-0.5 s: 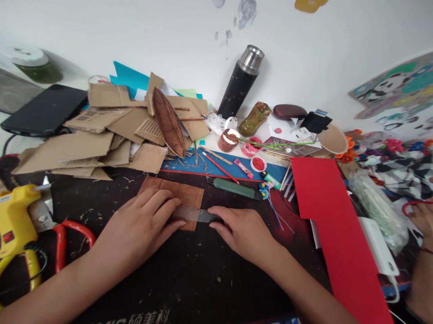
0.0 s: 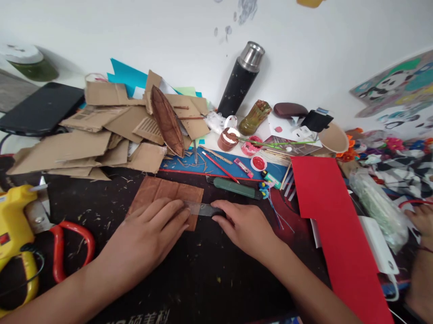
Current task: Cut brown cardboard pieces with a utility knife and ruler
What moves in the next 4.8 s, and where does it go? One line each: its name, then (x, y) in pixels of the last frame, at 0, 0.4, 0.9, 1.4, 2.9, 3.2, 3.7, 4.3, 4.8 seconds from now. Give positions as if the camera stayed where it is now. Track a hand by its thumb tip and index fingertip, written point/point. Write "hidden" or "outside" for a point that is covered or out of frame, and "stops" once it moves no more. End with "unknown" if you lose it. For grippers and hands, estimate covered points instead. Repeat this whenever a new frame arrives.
clear plastic ruler: (204, 210) (206, 208) (207, 208) (208, 208) (213, 209) stops
dark green utility knife: (235, 187) (235, 187) (235, 187) (235, 187) (235, 187) (234, 186) (237, 190) (226, 206) (221, 209)
left hand: (180, 224)/(188, 215) (176, 225)/(192, 210) (176, 226)/(191, 210) (172, 227)/(197, 208) (175, 229)/(195, 212) stops
right hand: (215, 218)/(211, 207) (216, 216)/(212, 206) (216, 216)/(212, 207) (216, 217)/(212, 206) (232, 197)/(232, 186) (236, 197)/(235, 182) (242, 192)/(238, 192) (229, 215)/(219, 199) (225, 219)/(213, 200)

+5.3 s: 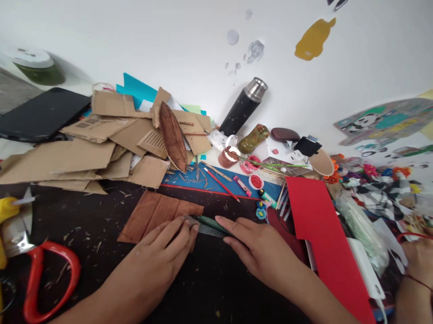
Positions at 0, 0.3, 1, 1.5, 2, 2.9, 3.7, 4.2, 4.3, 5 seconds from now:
right hand: (227, 238)/(213, 219) (229, 238)/(214, 220) (229, 233)/(212, 216) (232, 236)/(213, 217) (244, 241)/(212, 216) (244, 239)/(214, 215) (244, 235)/(215, 214) (241, 235)/(220, 215) (240, 236)/(219, 216) (244, 238)/(217, 215)

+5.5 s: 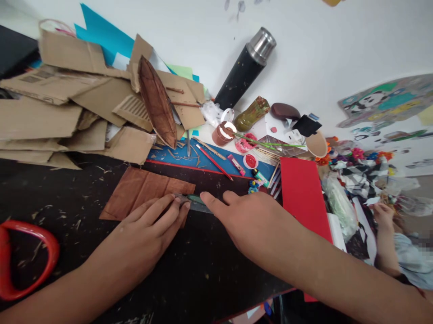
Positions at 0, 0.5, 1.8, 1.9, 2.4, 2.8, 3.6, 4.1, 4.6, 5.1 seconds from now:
dark green utility knife: (210, 202) (214, 202) (209, 203) (209, 202) (213, 203) (211, 202) (215, 204) (214, 201) (220, 204) (217, 203)
right hand: (231, 216)/(203, 194) (225, 213)/(205, 194) (230, 217)/(202, 193) (230, 216)/(202, 193) (233, 214)/(207, 194) (231, 214)/(204, 192) (234, 213)/(207, 193) (222, 209)/(204, 193) (229, 211)/(211, 194) (225, 211)/(208, 194)

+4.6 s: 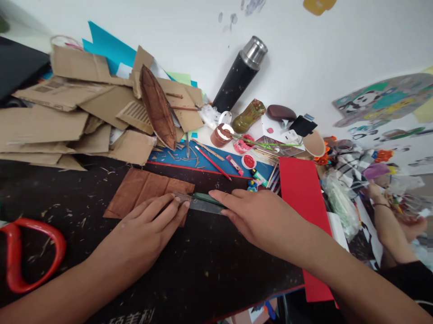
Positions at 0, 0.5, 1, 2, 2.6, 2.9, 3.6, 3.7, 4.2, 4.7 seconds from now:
dark green utility knife: (219, 202) (215, 201) (210, 199) (211, 202) (210, 201) (211, 201) (210, 201) (210, 201) (207, 201) (214, 204)

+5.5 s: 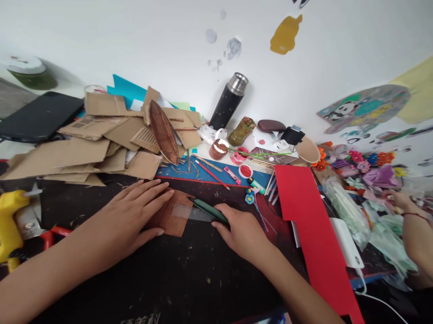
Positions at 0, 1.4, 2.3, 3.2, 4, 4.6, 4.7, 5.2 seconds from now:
brown painted cardboard rectangle: (161, 209) (162, 222) (169, 223) stops
clear plastic ruler: (200, 215) (198, 220) (199, 213) (190, 208) stops
dark green utility knife: (211, 212) (211, 218) (209, 209) (206, 207) (206, 205) stops
left hand: (161, 222)/(174, 192) (172, 270)/(187, 241) (170, 241)/(182, 223) (174, 237)/(178, 213) (174, 238)/(176, 216) (175, 238)/(178, 213) (175, 238)/(178, 213) (173, 239)/(180, 208)
right hand: (216, 223)/(212, 213) (216, 230)/(212, 223) (213, 220)/(210, 213) (209, 214)/(205, 209) (209, 211)/(205, 206) stops

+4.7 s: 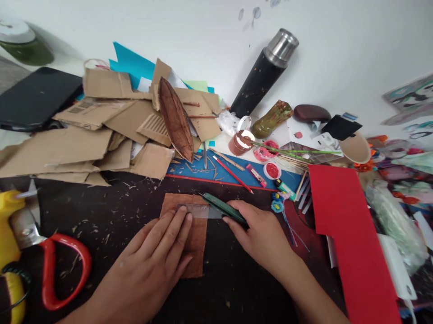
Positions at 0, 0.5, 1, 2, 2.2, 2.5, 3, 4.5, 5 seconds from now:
dark green utility knife: (225, 210) (225, 209) (225, 209) (238, 208) (238, 208) (237, 207) (237, 206) (238, 206) (242, 209)
right hand: (227, 217)/(223, 210) (227, 217)/(223, 210) (228, 217)/(224, 210) (243, 220)/(242, 211) (243, 219)/(242, 210) (243, 216)/(242, 208) (240, 216)/(239, 208) (240, 215)/(239, 209) (242, 219)/(238, 211)

